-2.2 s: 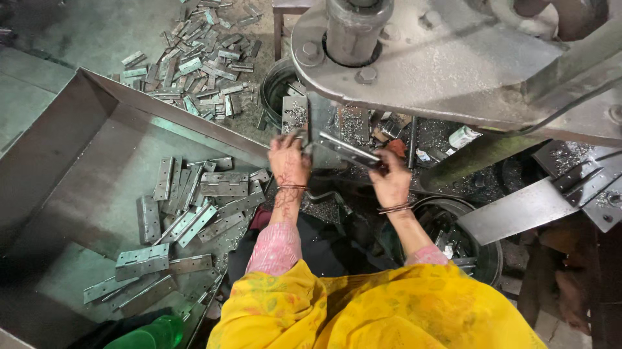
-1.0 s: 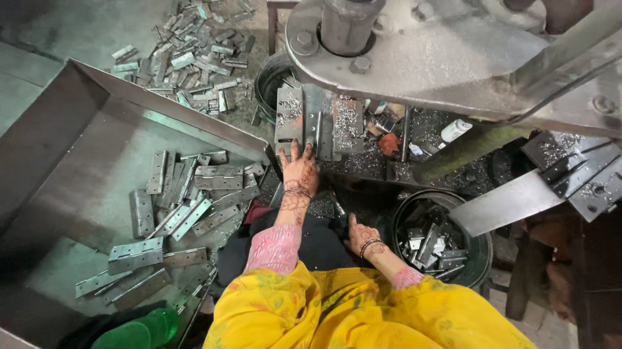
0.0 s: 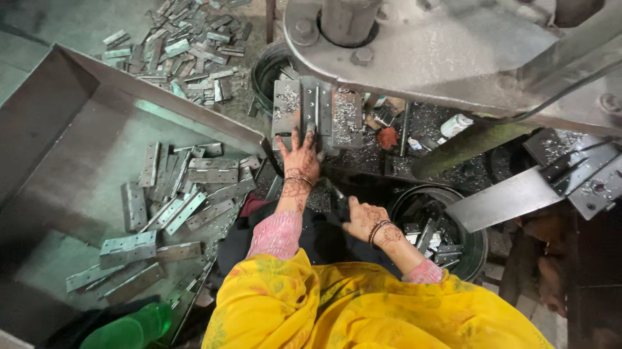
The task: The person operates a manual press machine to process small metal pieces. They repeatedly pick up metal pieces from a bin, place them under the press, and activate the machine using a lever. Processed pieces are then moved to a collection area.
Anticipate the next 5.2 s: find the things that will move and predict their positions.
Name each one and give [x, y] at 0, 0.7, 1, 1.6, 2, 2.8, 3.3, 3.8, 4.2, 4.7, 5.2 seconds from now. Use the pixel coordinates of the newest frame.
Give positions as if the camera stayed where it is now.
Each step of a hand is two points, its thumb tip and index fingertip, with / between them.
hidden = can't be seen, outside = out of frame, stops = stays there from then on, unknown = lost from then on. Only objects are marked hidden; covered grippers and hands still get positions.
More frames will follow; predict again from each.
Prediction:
steel hinge: [317, 110] [316, 100] [314, 93] [313, 94] [313, 94] [313, 94] [313, 94] [313, 94] [313, 94] [313, 94] hidden
steel hinge: [180, 210] [180, 210] [180, 210] [180, 210] [176, 197] [202, 189] [301, 135] [320, 144] [318, 134] [313, 129] [312, 114]
bent metal lever with black grip: [344, 206] [343, 210] [341, 212] [344, 205] [342, 204] [341, 209] [341, 209] [341, 208] [339, 210] stops
left hand: [319, 156]/[312, 143] [322, 146]/[312, 126] [323, 132]/[309, 116] [234, 163]/[233, 150] [201, 212]/[194, 199] [202, 193]/[190, 183] [317, 171]/[314, 141] [311, 171]/[308, 146] [306, 160]/[308, 143] [307, 157]/[305, 143] [307, 146]/[303, 142]
right hand: [347, 227]/[355, 201] [344, 229]/[354, 203] [340, 232]/[351, 205] [345, 224]/[353, 197] [342, 221]/[350, 192] [341, 226]/[348, 197] [342, 229]/[349, 198] [341, 229]/[347, 198] [341, 233]/[348, 203] [336, 233]/[343, 204] [335, 232]/[344, 202]

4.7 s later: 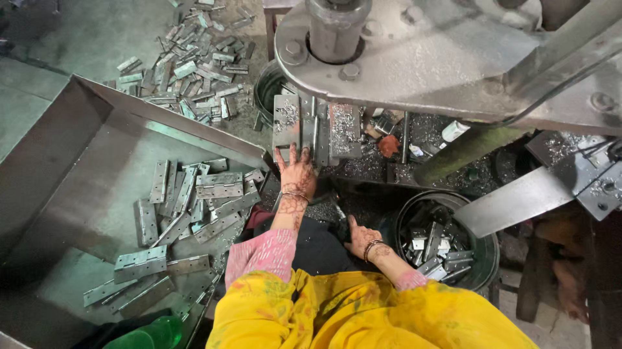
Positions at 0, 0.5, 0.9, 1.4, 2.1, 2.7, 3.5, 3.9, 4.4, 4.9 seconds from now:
steel hinge: [316, 142] [315, 127] [316, 134] [317, 134] [318, 141] [315, 131] [316, 127] [316, 126] [317, 120] [318, 109]
bent metal lever with black grip: [345, 226] [345, 224] [344, 212] [346, 226] [346, 216] [346, 224] [345, 228] [344, 218] [343, 227] [345, 223]
left hand: [313, 169]/[311, 155] [313, 158]/[310, 154] [316, 167]/[312, 160] [318, 161]/[314, 158] [328, 180]/[321, 176] [318, 163]/[314, 162] [318, 168]/[315, 165] [314, 159]/[313, 151] [312, 155]/[312, 143] [310, 138]/[310, 130]

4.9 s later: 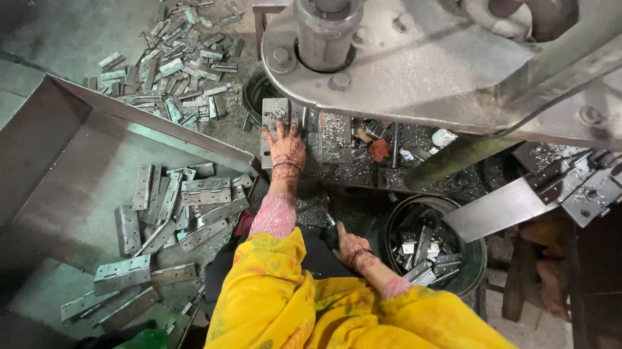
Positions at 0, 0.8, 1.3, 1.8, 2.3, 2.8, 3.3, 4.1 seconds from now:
steel hinge: [305, 119] [305, 161] [306, 160] [294, 158] [331, 162] [302, 158] [305, 152] [302, 143]
left hand: [298, 146]/[298, 137] [299, 194]/[300, 180] [303, 186]/[305, 176] [284, 166]/[280, 157] [301, 163]/[303, 155] [286, 173]/[282, 152] [297, 175]/[303, 168] [297, 173]/[298, 164]
right hand: [332, 254]/[342, 222] [335, 248]/[342, 221] [333, 253]/[339, 221] [343, 182]/[352, 160] [345, 172]/[353, 152] [311, 183]/[303, 168] [332, 253]/[345, 215] [336, 249]/[344, 218]

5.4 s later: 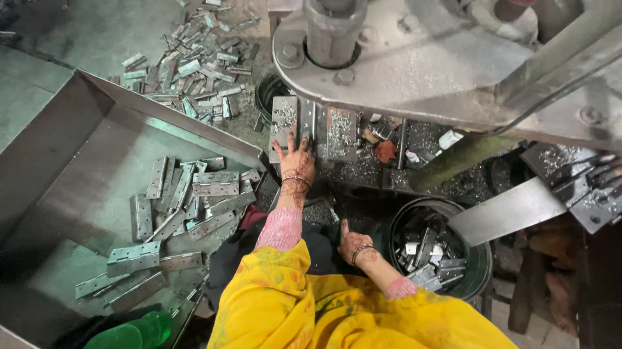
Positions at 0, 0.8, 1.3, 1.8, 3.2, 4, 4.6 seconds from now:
steel hinge: [314, 122] [314, 109] [314, 109] [314, 109] [314, 109] [314, 109] hidden
steel hinge: [215, 184] [215, 184] [215, 184] [216, 168] [314, 150] [317, 139] [317, 142]
bent metal lever with black grip: [338, 228] [339, 227] [346, 215] [344, 220] [340, 218] [342, 222] [343, 226]
left hand: [310, 154]/[309, 142] [306, 142]/[306, 137] [210, 223]/[210, 213] [232, 174]/[235, 166] [315, 178]/[314, 167] [316, 163]/[323, 155] [316, 171]/[315, 160]
right hand: [340, 247]/[347, 218] [338, 244]/[349, 214] [346, 234]/[352, 203] [343, 238]/[349, 206] [342, 239]/[349, 206] [344, 246]/[351, 213] [342, 246]/[350, 214]

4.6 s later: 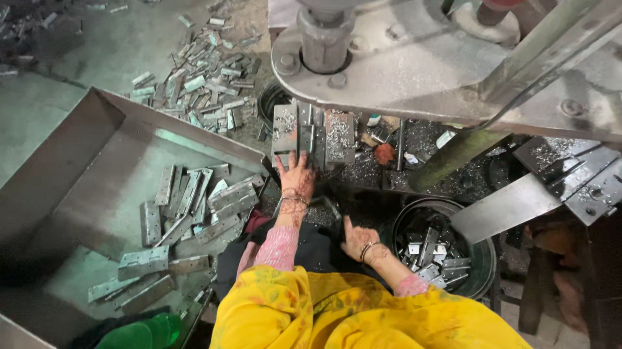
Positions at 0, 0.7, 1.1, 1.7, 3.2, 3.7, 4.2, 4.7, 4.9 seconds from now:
steel hinge: [312, 144] [309, 135] [312, 128] [311, 128] [315, 151] [330, 164] [312, 162] [312, 148] [312, 145]
left hand: [313, 173]/[312, 163] [307, 160]/[305, 152] [307, 152]/[309, 144] [304, 158]/[305, 150] [307, 186]/[307, 175] [299, 178]/[297, 167] [292, 169]/[286, 154] [308, 175]/[310, 167] [308, 173]/[309, 165]
right hand: [341, 246]/[348, 214] [338, 249]/[346, 218] [339, 244]/[346, 213] [339, 244]/[345, 213] [345, 239]/[349, 206] [347, 183]/[352, 170] [334, 188]/[330, 181] [339, 233]/[352, 203] [337, 246]/[354, 221]

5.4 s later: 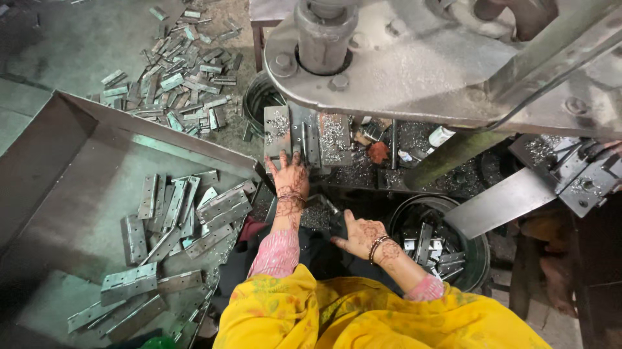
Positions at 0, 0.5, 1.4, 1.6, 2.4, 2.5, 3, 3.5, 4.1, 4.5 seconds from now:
steel hinge: [304, 142] [304, 140] [306, 128] [303, 133] [306, 121] stops
steel hinge: [224, 208] [224, 208] [224, 208] [224, 208] [224, 208] [224, 208] [231, 199] [235, 190] [313, 159] [313, 162]
bent metal lever with black grip: [340, 220] [338, 235] [339, 228] [335, 226] [342, 225] stops
left hand: [303, 171]/[301, 166] [301, 170]/[300, 159] [304, 165]/[304, 156] [302, 159]/[300, 153] [224, 195]/[221, 180] [209, 213]/[202, 200] [236, 208]/[237, 200] [224, 203]/[221, 193] [296, 170]/[290, 153] [310, 187]/[310, 171]

